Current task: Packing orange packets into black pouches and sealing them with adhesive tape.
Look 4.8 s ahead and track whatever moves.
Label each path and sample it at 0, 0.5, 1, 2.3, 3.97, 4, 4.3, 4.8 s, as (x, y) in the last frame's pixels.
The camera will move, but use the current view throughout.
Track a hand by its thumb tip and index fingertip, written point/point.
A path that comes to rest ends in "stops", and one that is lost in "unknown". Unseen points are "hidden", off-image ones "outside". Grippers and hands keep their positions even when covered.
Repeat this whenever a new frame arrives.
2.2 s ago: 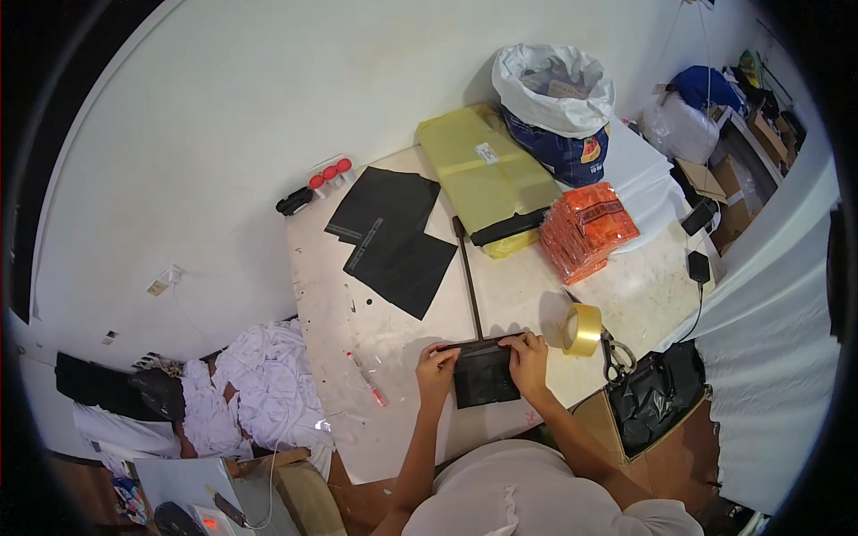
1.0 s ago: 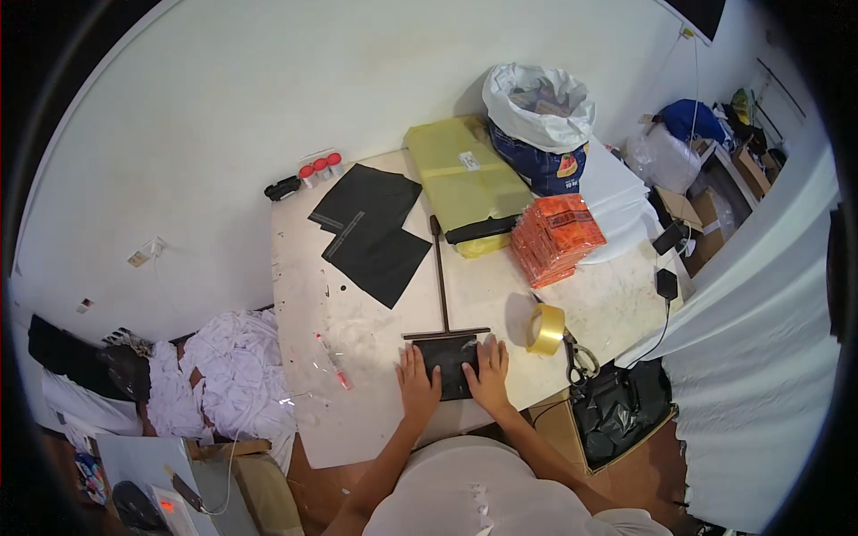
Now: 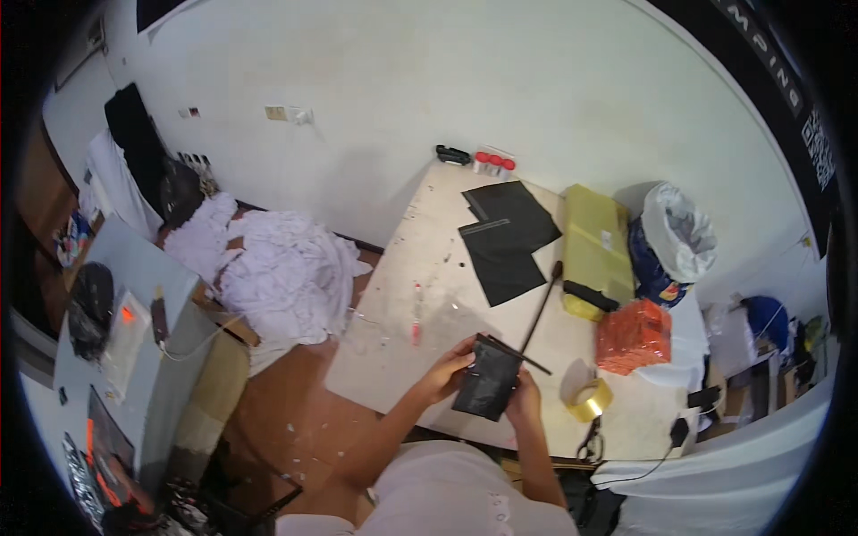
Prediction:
small folded black pouch: (487, 379) (485, 379) (482, 386) (504, 385) (492, 378) stops
white marker with red end: (417, 312) (417, 312) (416, 298) (534, 311) (655, 350) (648, 346) (583, 336) (534, 392)
red marker cap: (416, 334) (416, 334) hidden (506, 341) hidden hidden hidden hidden
left hand: (474, 354)/(484, 339) (467, 363)/(468, 355) (418, 296)/(415, 283) (499, 342)/(490, 339) (487, 383)/(472, 380) (480, 383)/(466, 379) stops
right hand: (521, 368)/(509, 365) (513, 369)/(487, 365) (513, 381)/(519, 371) (511, 309)/(500, 333) (660, 334)/(650, 324) (648, 328)/(638, 317) (581, 321)/(574, 315) (528, 381)/(528, 374)

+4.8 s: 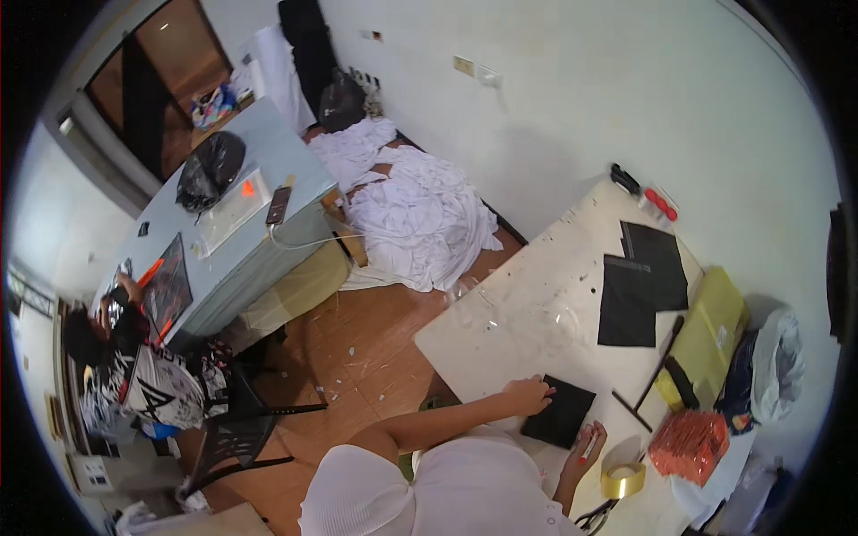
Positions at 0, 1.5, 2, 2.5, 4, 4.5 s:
small folded black pouch: (559, 411) (535, 424) (533, 423) (535, 422) (559, 426) (559, 426)
white marker with red end: (590, 445) (572, 423) (572, 424) (584, 425) (614, 452) (597, 495)
red marker cap: hidden (529, 378) (527, 377) (527, 377) (560, 430) (560, 486)
left hand: (549, 403)/(539, 395) (540, 387)/(519, 391) (538, 385)/(518, 390) (539, 386)/(518, 391) (558, 439)/(560, 430) (560, 488)/(547, 486)
right hand: (590, 431)/(594, 425) (566, 413)/(571, 417) (564, 415)/(571, 417) (570, 415)/(576, 418) (613, 439)/(605, 448) (591, 491)/(587, 474)

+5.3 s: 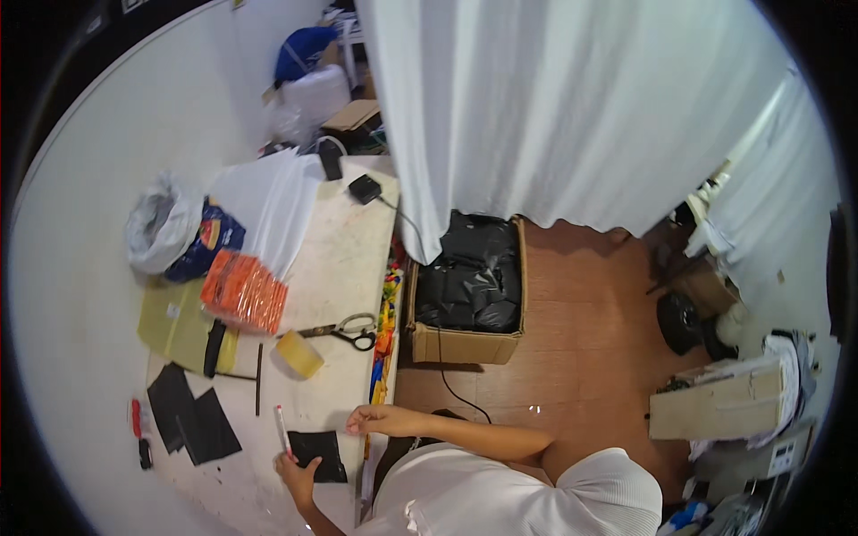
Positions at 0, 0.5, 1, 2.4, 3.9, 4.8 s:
small folded black pouch: (318, 456) (339, 423) (390, 364) (467, 276) hidden hidden
white marker with red end: (284, 434) (293, 403) (373, 333) (415, 287) (305, 313) (305, 313)
red marker cap: (291, 456) (297, 423) (357, 354) hidden (324, 309) (324, 309)
flat black mailer pouch: (209, 429) (209, 429) (209, 429) (209, 429) (209, 428) (233, 411)
stack of black mailer pouches: (209, 429) (209, 429) (209, 429) (209, 429) (207, 430) (228, 415)
left hand: (311, 458)/(294, 458) (321, 423)/(309, 416) (376, 364)/(354, 358) (408, 297)/(405, 309) (279, 468)/(273, 464) (281, 454)/(278, 448)
right hand: (356, 428)/(348, 425) (352, 433)/(345, 412) (391, 364)/(388, 356) (467, 293)/(472, 293) (217, 421)/(209, 413) (230, 377)/(238, 369)

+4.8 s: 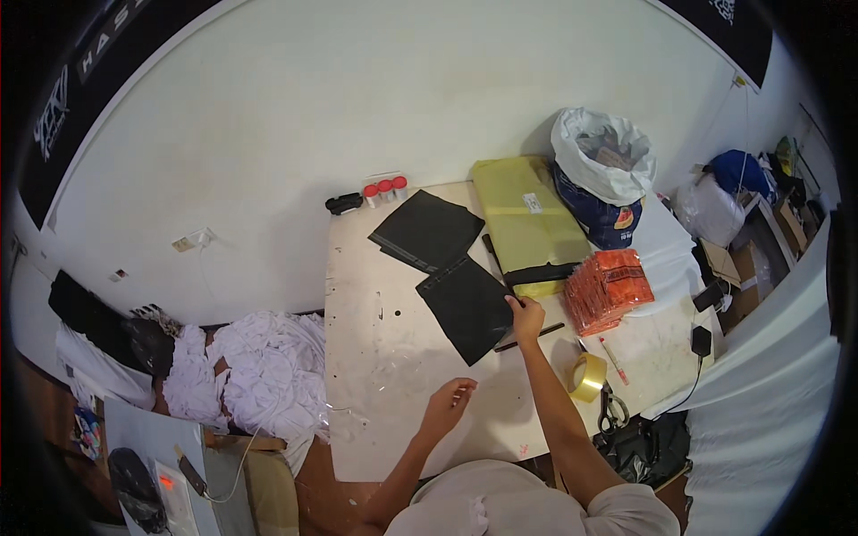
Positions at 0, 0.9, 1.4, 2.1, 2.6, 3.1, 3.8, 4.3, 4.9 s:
flat black mailer pouch: (468, 307) (419, 198) (432, 258) (430, 259) (426, 259) (427, 255) (426, 255) (426, 257) (430, 247)
stack of black mailer pouches: (468, 307) (424, 200) (436, 262) stops
left hand: (469, 390)/(472, 384) (464, 394)/(466, 389) (474, 409)/(477, 404) stops
right hand: (509, 297)/(518, 302) (447, 152)/(450, 156) (471, 237)/(479, 243) (467, 244)/(474, 244) (466, 252)/(473, 251) (465, 243)/(467, 234) (469, 248)/(463, 239) (467, 251)/(459, 243) (466, 236)/(469, 241)

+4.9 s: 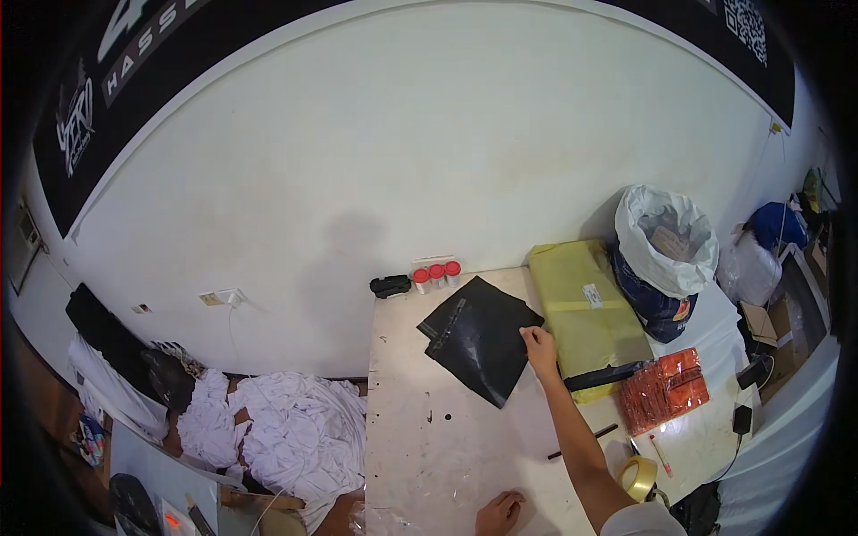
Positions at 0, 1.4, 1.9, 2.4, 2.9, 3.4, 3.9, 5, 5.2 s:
flat black mailer pouch: (481, 348) (531, 506) (535, 517) (529, 510) (532, 506) (531, 507) (532, 513) (532, 522) (532, 523)
clear adhesive backing strip: hidden (533, 466) (560, 480) (530, 473) (451, 467) hidden hidden hidden hidden
left hand: (513, 505)/(516, 501) (555, 497)/(550, 470) (567, 487)/(570, 474) (492, 451)/(491, 445) (453, 456)/(454, 448) (494, 469)/(501, 446) (511, 476)/(511, 468) (500, 491)/(504, 487) (499, 494)/(504, 490)
right hand: (518, 333)/(520, 338) (568, 501)/(567, 487) (566, 486)/(564, 485) (572, 483)/(574, 488) (576, 471)/(581, 467) (572, 475)/(574, 465) (576, 479)/(578, 468) (579, 495)/(576, 490) (578, 499)/(576, 494)

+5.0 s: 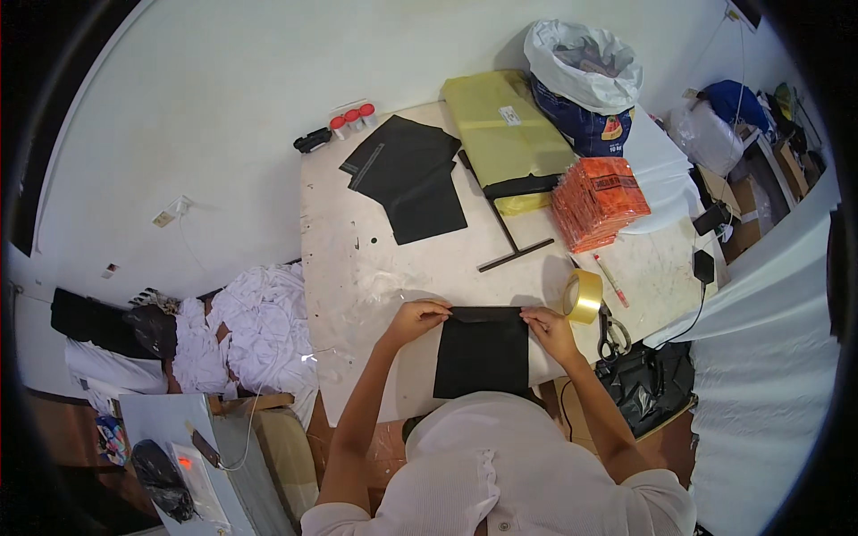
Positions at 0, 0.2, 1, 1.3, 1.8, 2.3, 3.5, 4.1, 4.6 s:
flat black mailer pouch: (483, 352) (482, 353) (483, 353) (481, 353) (479, 342) (467, 328) (464, 327) (449, 319) (460, 327)
orange packet: (617, 188) (617, 188) (617, 188) (617, 188) (617, 188) (606, 185) (622, 214) (545, 305) (510, 252)
left hand: (443, 317)/(447, 312) (443, 320)/(447, 315) (438, 329)/(447, 323) (453, 337)/(464, 317) (472, 338)/(464, 309) (490, 375)/(487, 338) (493, 359)/(492, 330) (456, 340)/(452, 333) (472, 345)/(472, 339)
right hand: (529, 320)/(525, 315) (528, 324)/(524, 319) (530, 335)/(523, 326) (508, 341)/(508, 315) (512, 324)/(524, 296) (629, 190)/(632, 195) (647, 227)/(641, 212) (563, 322)/(566, 289) (492, 343)/(491, 344)

